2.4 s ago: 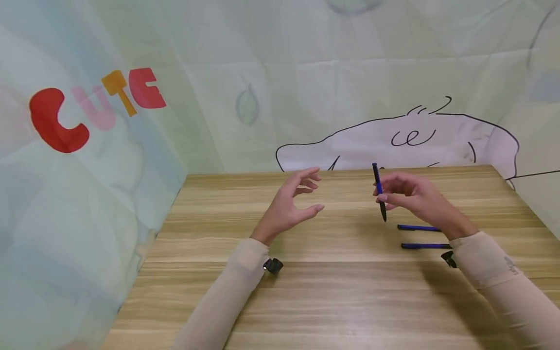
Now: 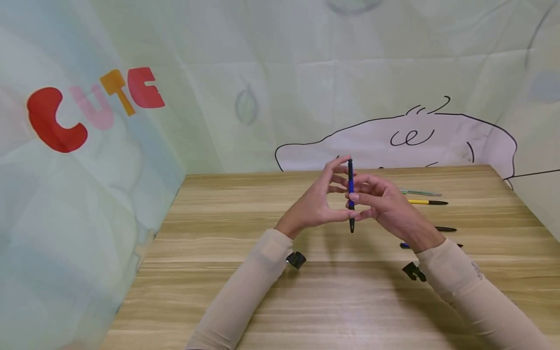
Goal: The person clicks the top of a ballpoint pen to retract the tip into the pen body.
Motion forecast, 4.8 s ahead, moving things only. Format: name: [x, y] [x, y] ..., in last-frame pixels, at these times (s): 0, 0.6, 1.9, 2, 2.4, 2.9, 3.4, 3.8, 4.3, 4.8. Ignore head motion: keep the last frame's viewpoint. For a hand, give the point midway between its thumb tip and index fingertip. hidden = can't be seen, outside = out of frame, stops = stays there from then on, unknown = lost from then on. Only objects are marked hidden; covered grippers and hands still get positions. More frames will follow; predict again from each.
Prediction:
blue and black ballpoint pen: [351, 195] [352, 196] [358, 198] [361, 198] [371, 198] [398, 191] [414, 192] [422, 196] [428, 203] [429, 210]
left hand: [342, 184] [341, 186] [330, 188] [327, 189] [307, 193] [285, 197] [274, 201] [269, 203] stops
right hand: [337, 191] [337, 191] [344, 194] [346, 195] [358, 196] [381, 190] [397, 195] [407, 198] [412, 203] [410, 210]

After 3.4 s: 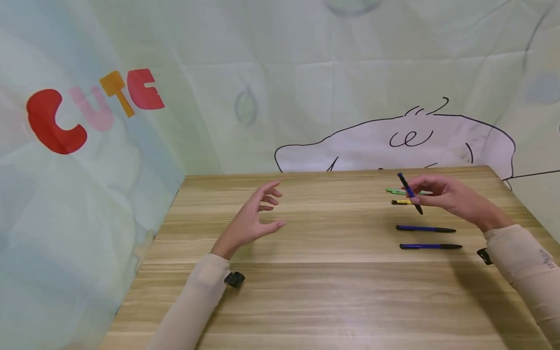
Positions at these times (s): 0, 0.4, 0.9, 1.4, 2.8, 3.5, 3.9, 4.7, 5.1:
blue and black ballpoint pen: [411, 193] [419, 197] [426, 204] [427, 211] [417, 215] stops
blue and black ballpoint pen: [425, 228] [425, 228] [425, 228] [425, 228] [425, 228] [425, 228] [425, 230] [418, 215] [408, 208]
left hand: [273, 202] [268, 204] [266, 206] [269, 206] [267, 206] [269, 206] [271, 206] [281, 200] [290, 195]
right hand: [396, 196] [406, 199] [411, 204] [409, 211] [409, 214] [410, 227] [409, 229] [401, 215] [393, 206]

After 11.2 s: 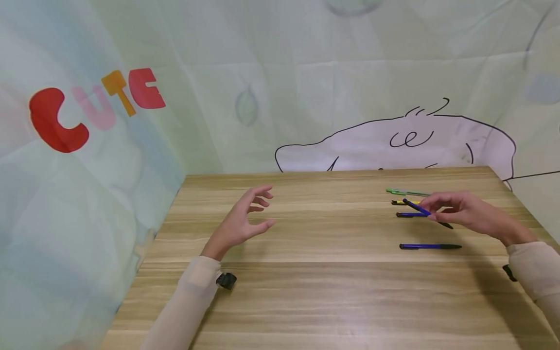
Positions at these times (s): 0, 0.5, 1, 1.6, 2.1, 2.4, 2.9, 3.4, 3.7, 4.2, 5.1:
blue and black ballpoint pen: [428, 214] [432, 218] [431, 227] [427, 228] stops
blue and black ballpoint pen: [431, 246] [431, 246] [431, 246] [431, 246] [431, 246] [431, 246] [431, 246] [428, 245] [426, 240] [417, 228] [385, 207]
left hand: [264, 204] [263, 204] [264, 204] [263, 204] [264, 203] [265, 203] [267, 203] [267, 203] [270, 202] [279, 198] [299, 190]
right hand: [412, 212] [416, 216] [414, 227] [411, 228] [413, 225] [416, 231] [414, 244] [416, 246] [413, 241] [404, 230] [378, 209]

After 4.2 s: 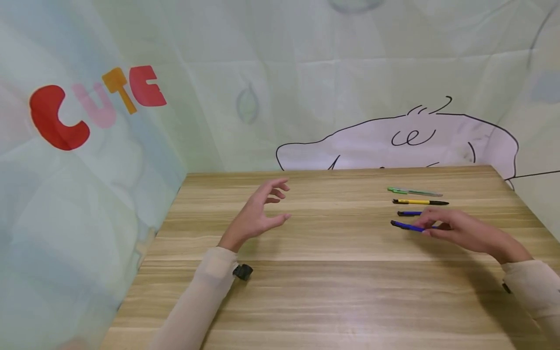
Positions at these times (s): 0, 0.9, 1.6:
blue and black ballpoint pen: [421, 229] [393, 208] [375, 195]
left hand: [280, 197] [300, 189] [321, 185]
right hand: [405, 230] [380, 208] [361, 194]

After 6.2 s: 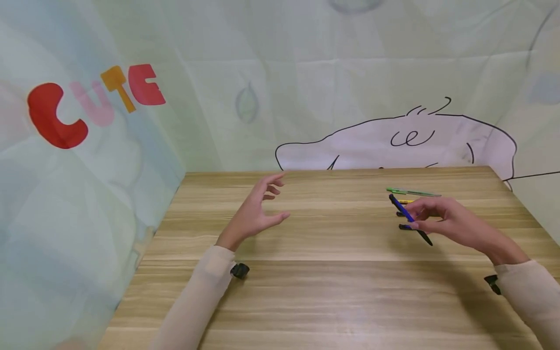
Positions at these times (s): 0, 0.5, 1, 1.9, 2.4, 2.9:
blue and black ballpoint pen: [411, 220] [426, 231] [437, 242] [434, 247] stops
left hand: [277, 195] [266, 198] [262, 198] [264, 198] [265, 199] [270, 199]
right hand: [395, 218] [411, 229] [420, 239] [417, 246] [416, 247] [407, 231]

